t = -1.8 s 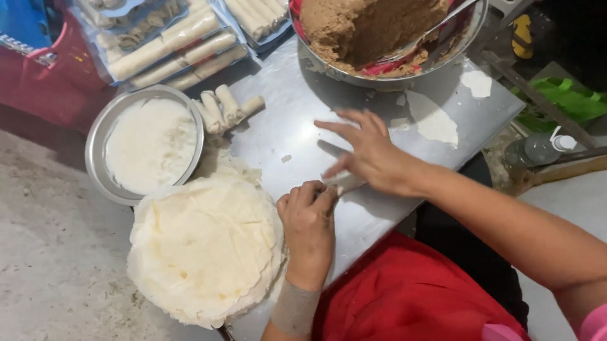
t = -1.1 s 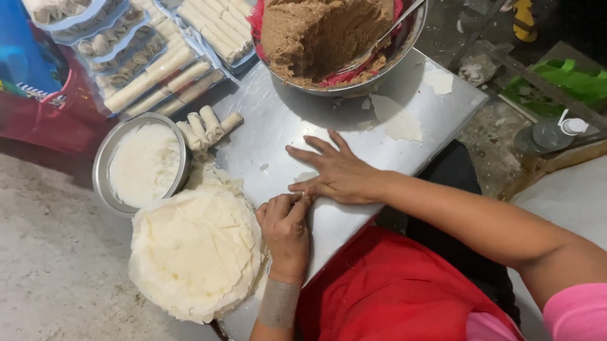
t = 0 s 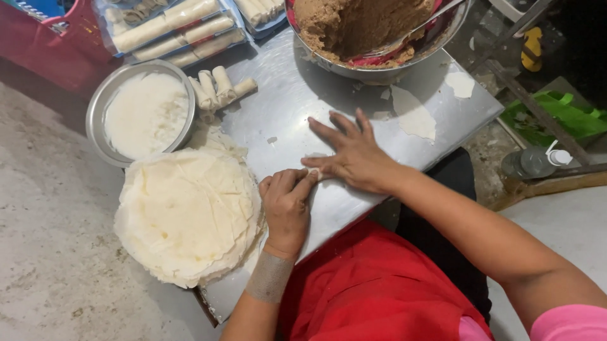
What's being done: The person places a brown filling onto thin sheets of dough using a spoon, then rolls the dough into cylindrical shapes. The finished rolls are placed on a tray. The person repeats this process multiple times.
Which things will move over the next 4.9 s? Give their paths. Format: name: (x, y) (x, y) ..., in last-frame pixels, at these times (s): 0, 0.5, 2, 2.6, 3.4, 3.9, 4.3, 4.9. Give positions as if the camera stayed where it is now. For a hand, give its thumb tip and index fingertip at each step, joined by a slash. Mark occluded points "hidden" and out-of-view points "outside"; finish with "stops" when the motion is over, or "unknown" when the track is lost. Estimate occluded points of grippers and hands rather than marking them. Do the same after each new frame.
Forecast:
filled dough roll: (319, 173) (323, 162) (254, 107) (211, 87) stops
thin dough wrapper made into a roll: hidden hidden hidden (184, 213) (300, 194) (346, 180) (327, 166) (340, 169)
left hand: (316, 179)/(317, 178) (316, 164)/(312, 164) (248, 115)/(240, 114) (245, 212)/(207, 183) (243, 196)/(246, 189) (301, 180)/(300, 164) (290, 176)/(275, 150) (312, 185)/(313, 168)
right hand: (318, 172)/(305, 161) (332, 162)/(337, 157) (373, 131)/(361, 118) (383, 134)/(367, 124) (373, 142)/(357, 132) (371, 141)/(365, 115) (339, 173)/(335, 147) (448, 5)/outside

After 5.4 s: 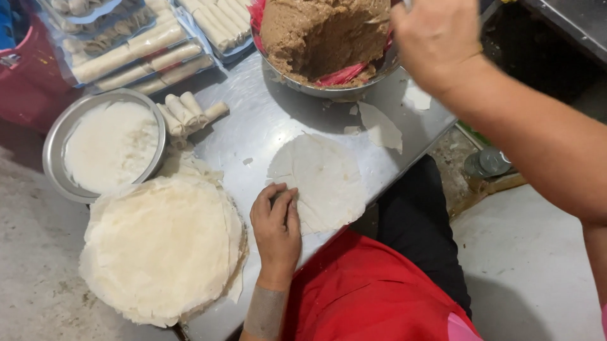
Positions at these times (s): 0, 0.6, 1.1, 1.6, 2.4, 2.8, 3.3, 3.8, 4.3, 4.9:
thin dough wrapper made into a roll: (317, 182) (321, 186) (324, 184) (319, 185) (315, 185) (322, 186) (325, 187) (317, 162) (319, 172) (320, 166)
metal fork: (373, 53) (371, 52) (378, 83) (387, 121) (360, 196) (363, 195) (367, 70) (373, 69) stops
dollop of brown filling: hidden (331, 65) (335, 100) (339, 139) (331, 213) (334, 212) (336, 215) hidden hidden hidden
left hand: (291, 201)/(295, 190) (292, 204)/(297, 192) (294, 204)/(300, 192) (304, 209)/(307, 201) (327, 228)/(322, 234) (327, 229)/(323, 239) (332, 231)/(326, 234) (310, 196)/(306, 197) (325, 209)/(313, 200) (319, 182)/(311, 183)

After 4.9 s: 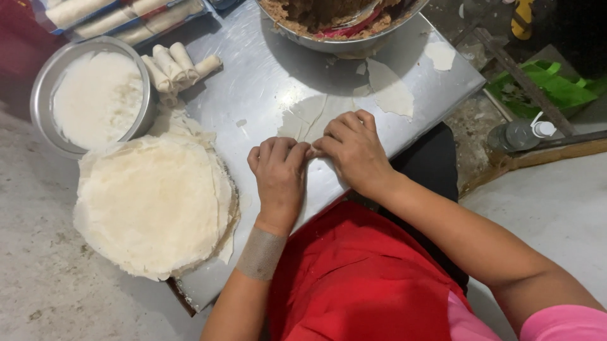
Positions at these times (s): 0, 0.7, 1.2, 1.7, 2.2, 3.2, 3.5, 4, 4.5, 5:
thin dough wrapper made into a roll: (316, 131) (320, 147) (347, 143) (340, 141) (324, 145) (326, 140) (326, 141) (327, 137) (331, 154) (319, 158)
left hand: (315, 149)/(306, 150) (293, 178)/(293, 173) (331, 172)/(334, 165) (335, 178)/(339, 161) (324, 175)/(331, 167) (322, 156)/(321, 154) (321, 155)/(315, 146) (319, 147)/(315, 132) (325, 163)/(321, 147) (313, 169)/(315, 160)
right hand: (313, 147)/(317, 146) (329, 163)/(319, 168) (361, 162)/(373, 169) (371, 142)/(382, 154) (345, 156)/(341, 156) (337, 144)/(337, 145) (334, 148)/(337, 142) (333, 141)/(333, 124) (333, 159)/(336, 145) (163, 115)/(159, 94)

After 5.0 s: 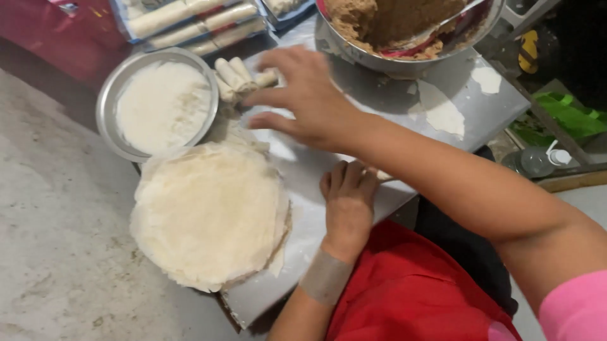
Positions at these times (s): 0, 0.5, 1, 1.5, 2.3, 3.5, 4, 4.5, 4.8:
thin dough wrapper made into a roll: (381, 174) (386, 174) (391, 174) (389, 184) (391, 184) (386, 161) (389, 172) (276, 64) (255, 52)
left hand: (375, 184)/(376, 176) (367, 185)/(370, 185) (375, 179)/(377, 174) (377, 191)/(380, 190) (376, 190)/(380, 190) (369, 168)/(371, 151) (383, 181)/(374, 165) (270, 77)/(258, 77) (272, 69)/(260, 65)
right hand: (251, 125)/(243, 106) (158, 116)/(194, 100) (401, 128)/(381, 145) (398, 190)/(366, 179) (420, 182)/(399, 168) (390, 170)/(389, 155) (404, 168)/(392, 159) (403, 135)/(398, 129) (413, 132)/(404, 127)

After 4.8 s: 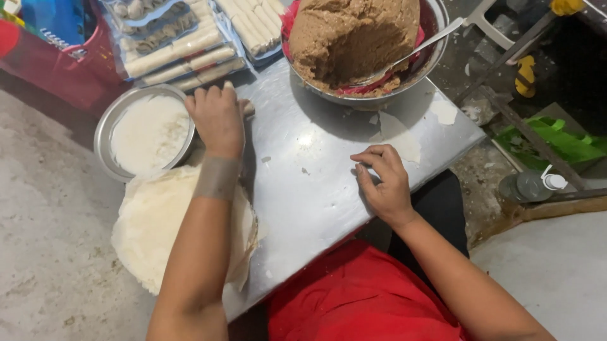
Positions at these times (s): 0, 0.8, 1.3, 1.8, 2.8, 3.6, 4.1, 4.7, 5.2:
thin round dough wrapper: hidden (209, 224) (329, 191) (332, 198) (328, 198) (341, 185) (333, 204) (329, 194) (331, 194)
left hand: (245, 102)/(232, 100) (208, 215)/(212, 214) (295, 186)/(278, 166) (311, 192)/(296, 168) (312, 191)/(294, 167) (310, 196)/(297, 174) (312, 192)/(296, 171) stops
right hand: (360, 162)/(352, 157) (357, 166)/(346, 160) (349, 170)/(352, 130) (299, 188)/(292, 166) (308, 165)/(305, 145) (317, 190)/(307, 166) (319, 169)/(305, 144) (341, 171)/(315, 142) (331, 161)/(331, 140)

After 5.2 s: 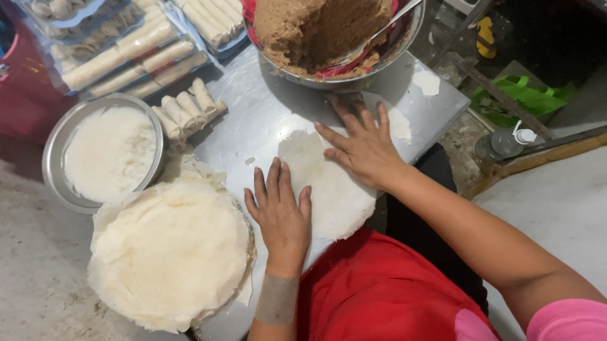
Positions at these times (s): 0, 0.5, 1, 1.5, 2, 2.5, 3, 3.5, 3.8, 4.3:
metal fork: (377, 35) (377, 35) (374, 32) (357, 34) (292, 34) (315, 52) (320, 55) (376, 49) (387, 56) (374, 61)
left hand: (309, 186)/(285, 167) (283, 186)/(271, 168) (273, 186)/(272, 170) (276, 186)/(278, 171) (275, 188)/(279, 172) (277, 190)/(281, 173) stops
right hand: (323, 151)/(317, 128) (363, 116)/(378, 117) (399, 20)/(398, 13) (379, 42)/(371, 28) (319, 26)/(302, 30) (358, 54)/(325, 48) (353, 55)/(330, 49) (414, 39)/(387, 42) (430, 52)/(401, 50) (406, 57)/(382, 58)

